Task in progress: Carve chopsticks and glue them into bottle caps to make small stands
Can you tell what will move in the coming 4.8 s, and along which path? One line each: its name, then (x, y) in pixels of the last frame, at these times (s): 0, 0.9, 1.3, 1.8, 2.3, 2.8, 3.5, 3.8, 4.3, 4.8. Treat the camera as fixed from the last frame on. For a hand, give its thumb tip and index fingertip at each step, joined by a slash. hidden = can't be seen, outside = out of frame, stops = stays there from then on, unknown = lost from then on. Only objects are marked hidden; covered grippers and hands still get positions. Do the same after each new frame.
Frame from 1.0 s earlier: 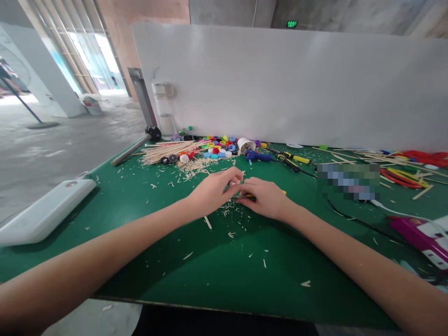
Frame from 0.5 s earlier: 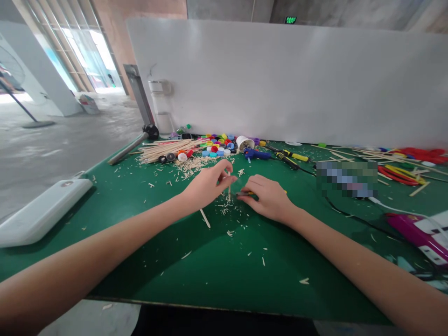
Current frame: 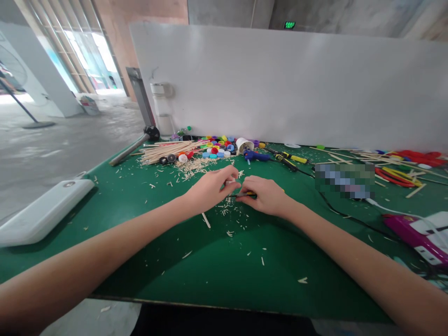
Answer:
white bottle cap with short chopstick piece: (230, 183) (226, 182) (238, 188) (225, 180) (235, 186) (228, 183) (226, 182) (238, 190) (228, 184) (241, 192)
left hand: (237, 184)/(235, 181) (234, 182)/(230, 179) (242, 193)/(241, 188) (230, 179)/(226, 175) (238, 187)/(234, 184) (235, 184)/(231, 181) (233, 181)/(228, 178) (241, 191)/(236, 187) (235, 185)/(230, 181) (241, 191)/(239, 187)

